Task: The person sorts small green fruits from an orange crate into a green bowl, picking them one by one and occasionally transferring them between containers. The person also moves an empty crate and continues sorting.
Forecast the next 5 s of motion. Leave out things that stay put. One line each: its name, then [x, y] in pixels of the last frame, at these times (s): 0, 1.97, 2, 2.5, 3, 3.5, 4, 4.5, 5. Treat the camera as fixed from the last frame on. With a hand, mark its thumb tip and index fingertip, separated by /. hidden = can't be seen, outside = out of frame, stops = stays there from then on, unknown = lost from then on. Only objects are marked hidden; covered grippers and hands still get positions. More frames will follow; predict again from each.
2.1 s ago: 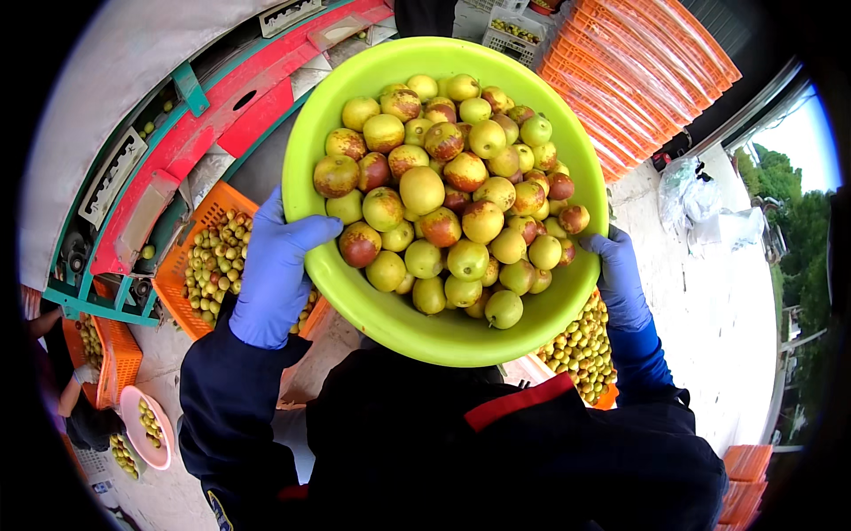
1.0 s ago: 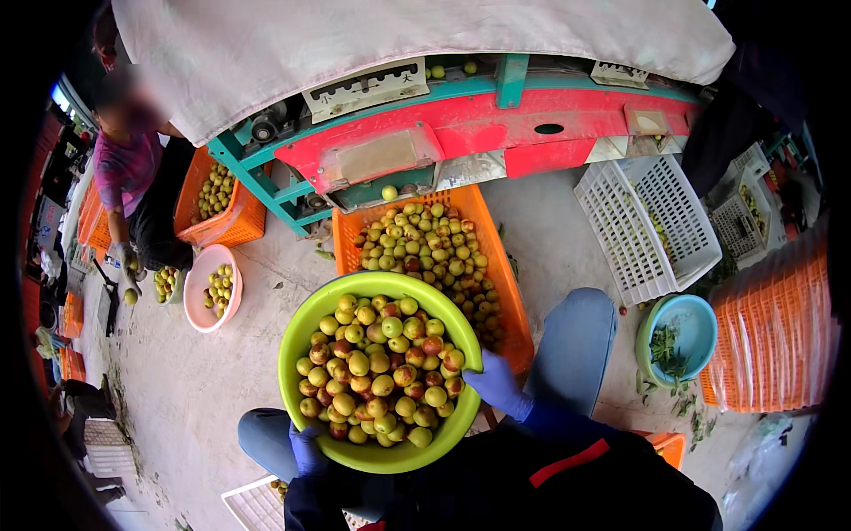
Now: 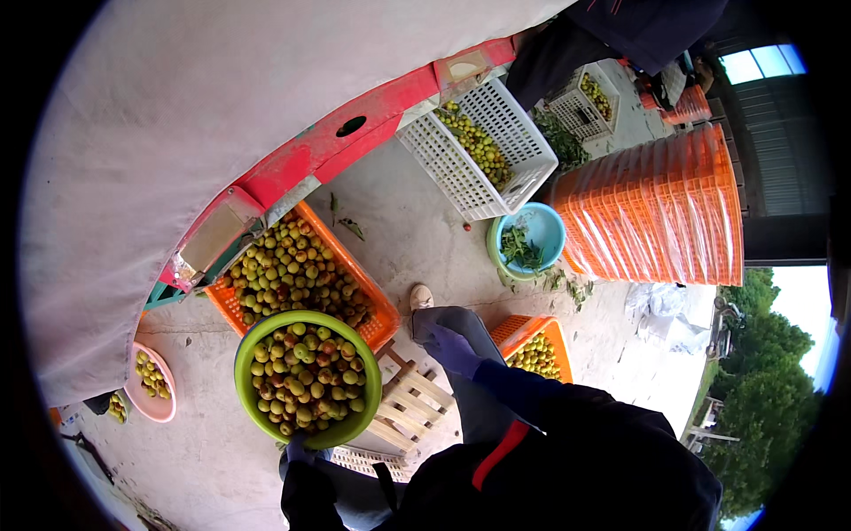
green plastic bowl of fruit: [307, 378] [322, 339] stops
plastic-lined empty orange crate: [722, 203] [722, 203] [722, 203] [722, 203] [723, 203] [695, 205] [695, 199] [751, 200] [692, 219]
left hand: [301, 432]/[302, 423] [263, 421]/[259, 415] [265, 419]/[261, 414] [623, 209]/[620, 206] [713, 176]/[704, 167] [700, 166]/[689, 153] [703, 155]/[693, 147] [774, 175]/[767, 162] [635, 203]/[604, 199]
right hand: [427, 346]/[425, 330] [546, 431]/[542, 434] [549, 435]/[544, 437] [585, 426]/[579, 430] [629, 393]/[624, 394] [734, 276]/[735, 283] [730, 267]/[729, 268] [800, 283]/[796, 281] [781, 258]/[775, 254]

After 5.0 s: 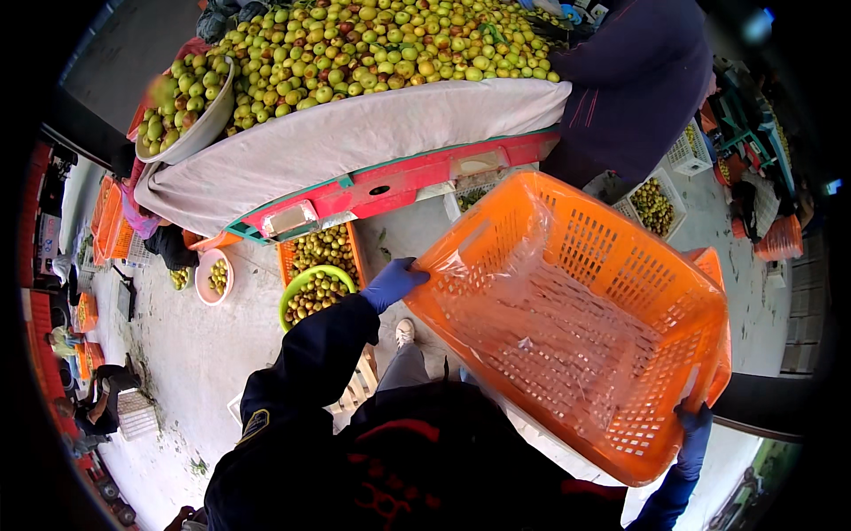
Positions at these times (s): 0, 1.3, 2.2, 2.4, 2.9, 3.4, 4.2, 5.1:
green plastic bowl of fruit: [316, 297] [316, 297] [316, 297] [316, 297] [316, 297] [316, 297] [322, 316] [424, 363]
plastic-lined empty orange crate: [565, 325] [422, 268] [417, 267] stops
red chute flap: [383, 204] [383, 204] [383, 204] [383, 204] [384, 211] [369, 193] hidden [378, 194]
left hand: [430, 276]/[426, 270] [388, 303]/[384, 290] [384, 375]/[385, 374] [383, 421]/[385, 420] [347, 411]/[350, 410] [304, 383]/[303, 391] [292, 343]/[294, 341] [376, 343]/[383, 333]
right hand: [683, 410]/[684, 403] [423, 300]/[434, 300] [416, 317]/[416, 321] [408, 263]/[408, 262] [409, 218]/[408, 214] [403, 190]/[398, 184] [352, 325]/[354, 318] [415, 418]/[426, 413]

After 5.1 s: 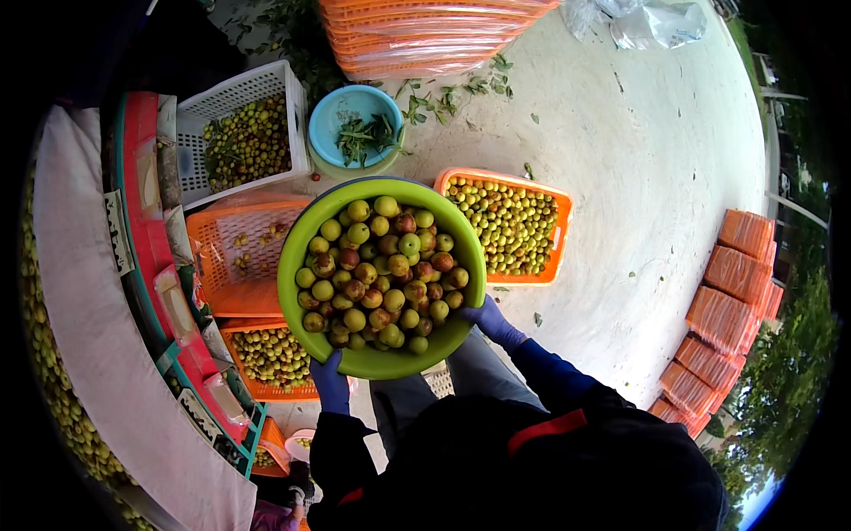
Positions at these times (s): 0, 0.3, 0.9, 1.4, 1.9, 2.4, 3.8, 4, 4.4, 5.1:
green plastic bowl of fruit: [382, 277] [467, 293] [502, 296] [492, 300] [502, 314] [512, 315] [518, 320] [518, 325] [489, 325] [545, 322]
left hand: [337, 352]/[328, 335] [410, 325]/[407, 311] [458, 287]/[454, 280] [444, 299]/[439, 293] [454, 311]/[447, 306] [461, 313]/[451, 305] [471, 312]/[464, 308] [471, 314]/[464, 309] [433, 327]/[427, 323] [489, 364]/[483, 353]
right hand: [458, 315]/[455, 291] [509, 337]/[507, 326] [522, 337]/[518, 337] [517, 341]/[514, 338] [526, 353]/[521, 352] [536, 353]/[532, 353] [537, 364]/[533, 362] [538, 364]/[534, 363] [519, 362]/[516, 360] [579, 372]/[581, 354]

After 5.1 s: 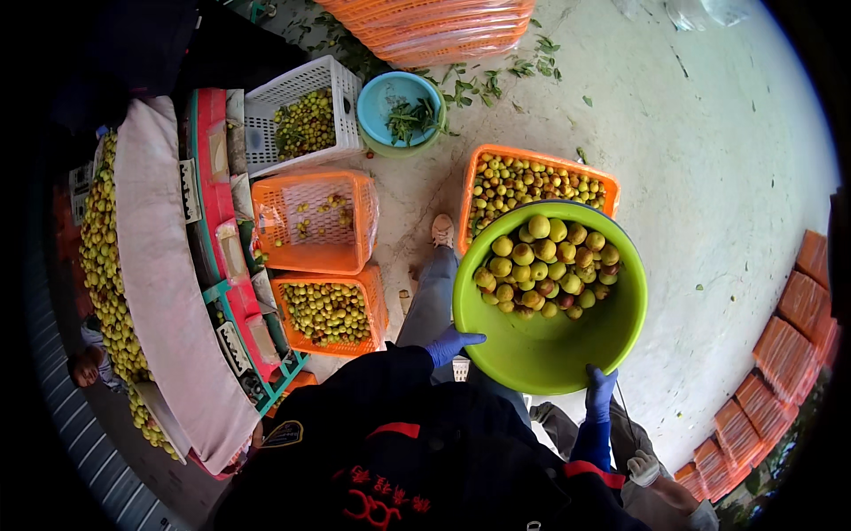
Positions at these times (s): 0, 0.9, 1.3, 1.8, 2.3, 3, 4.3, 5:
green plastic bowl of fruit: [549, 297] [292, 293] [320, 381] [388, 471] [414, 461] [373, 456] [370, 382] [370, 382]
handful of yellow-green fruits: hidden hidden hidden hidden hidden hidden [314, 291] [379, 402]
left hand: [484, 333]/[485, 324] [338, 359]/[338, 347] [380, 397]/[378, 392] [442, 457]/[441, 452] [470, 435]/[468, 432] [417, 448]/[416, 448] [405, 380]/[406, 377] [319, 398]/[311, 395]
right hand: [590, 367]/[598, 349] [327, 248]/[323, 234] [265, 267]/[269, 266] [282, 243]/[287, 243] [293, 232]/[298, 231] [339, 199]/[343, 199] [310, 303]/[308, 304] [323, 310]/[322, 315]

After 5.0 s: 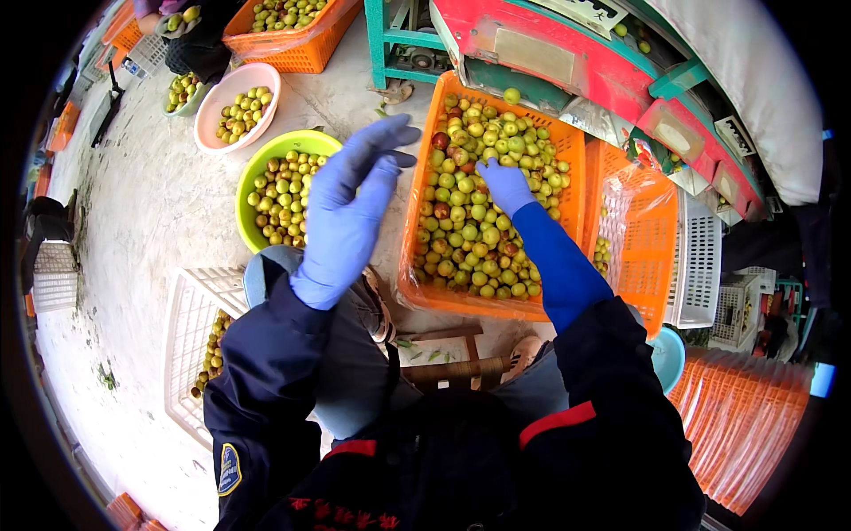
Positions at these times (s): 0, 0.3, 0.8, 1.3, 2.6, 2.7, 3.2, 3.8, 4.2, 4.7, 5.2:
handful of yellow-green fruits: [288, 278] [172, 337] hidden hidden hidden hidden hidden hidden hidden hidden hidden
handful of red-green fruits: hidden [474, 159] [492, 215] [294, 197] hidden hidden hidden hidden hidden hidden hidden
handful of reddish-brown fruits: hidden hidden hidden hidden [472, 134] [475, 136] [226, 284] hidden hidden hidden hidden
handful of brownish-green fruits: hidden hidden hidden hidden hidden hidden hidden [434, 245] [498, 187] [517, 195] [303, 339]
left hand: [392, 175]/[405, 139] [484, 329]/[489, 324] [495, 343]/[499, 336] [486, 337]/[490, 331] [486, 331]/[488, 327] [486, 332]/[488, 327] [484, 343]/[486, 338] [483, 343]/[484, 339] [484, 341]/[483, 337] [502, 350]/[506, 337] [479, 364]/[479, 359]
right hand: [495, 180]/[483, 169] [472, 170]/[476, 156] [490, 223]/[494, 208] [338, 172]/[345, 154] [467, 144]/[471, 136] [471, 143]/[474, 135] [247, 248]/[241, 219] [432, 253]/[436, 240] [495, 191]/[509, 184] [507, 193]/[512, 191] [287, 353]/[269, 311]

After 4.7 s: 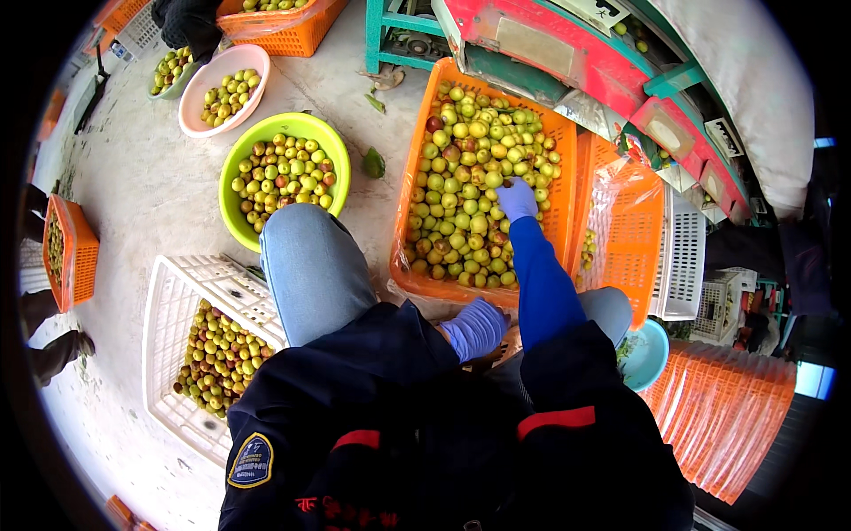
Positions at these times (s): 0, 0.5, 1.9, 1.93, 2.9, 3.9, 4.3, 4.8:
handful of brownish-green fruits: [507, 185] [297, 322] hidden hidden hidden hidden hidden hidden
small yellow-green fruit: hidden hidden hidden hidden [503, 165] [404, 190] hidden hidden
left hand: [497, 338]/[500, 325] [473, 354]/[472, 349] [472, 341]/[476, 330] [484, 340]/[489, 330] [484, 343]/[482, 337] [496, 332]/[498, 325] [497, 333]/[497, 329] [509, 352]/[511, 336]
right hand: [497, 182]/[502, 181] [280, 337]/[261, 291] [463, 232]/[468, 215] [464, 229]/[470, 215] [504, 170]/[508, 157] [385, 207]/[393, 179] [323, 245]/[311, 220] [472, 142]/[469, 130]

